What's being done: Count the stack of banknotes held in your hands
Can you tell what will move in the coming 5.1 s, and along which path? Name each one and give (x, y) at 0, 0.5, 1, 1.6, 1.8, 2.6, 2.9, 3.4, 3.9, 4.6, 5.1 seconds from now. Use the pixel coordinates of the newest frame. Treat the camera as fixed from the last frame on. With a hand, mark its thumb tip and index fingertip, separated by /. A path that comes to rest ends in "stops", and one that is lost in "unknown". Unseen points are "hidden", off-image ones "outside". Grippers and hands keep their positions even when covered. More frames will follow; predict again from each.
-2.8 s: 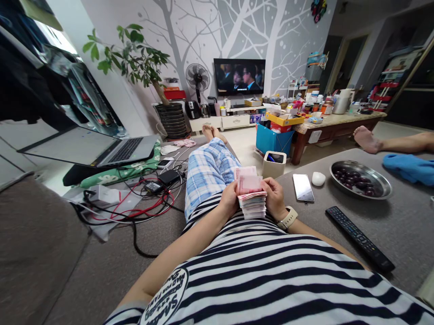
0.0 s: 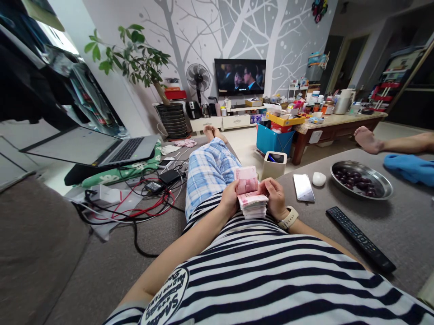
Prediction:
right hand: (265, 180)/(261, 190) (262, 180)/(264, 186) (262, 182)/(265, 190) (262, 182)/(263, 190) (262, 182)/(262, 189) (264, 180)/(262, 191) (257, 184)/(263, 190) (259, 183)/(264, 191) stops

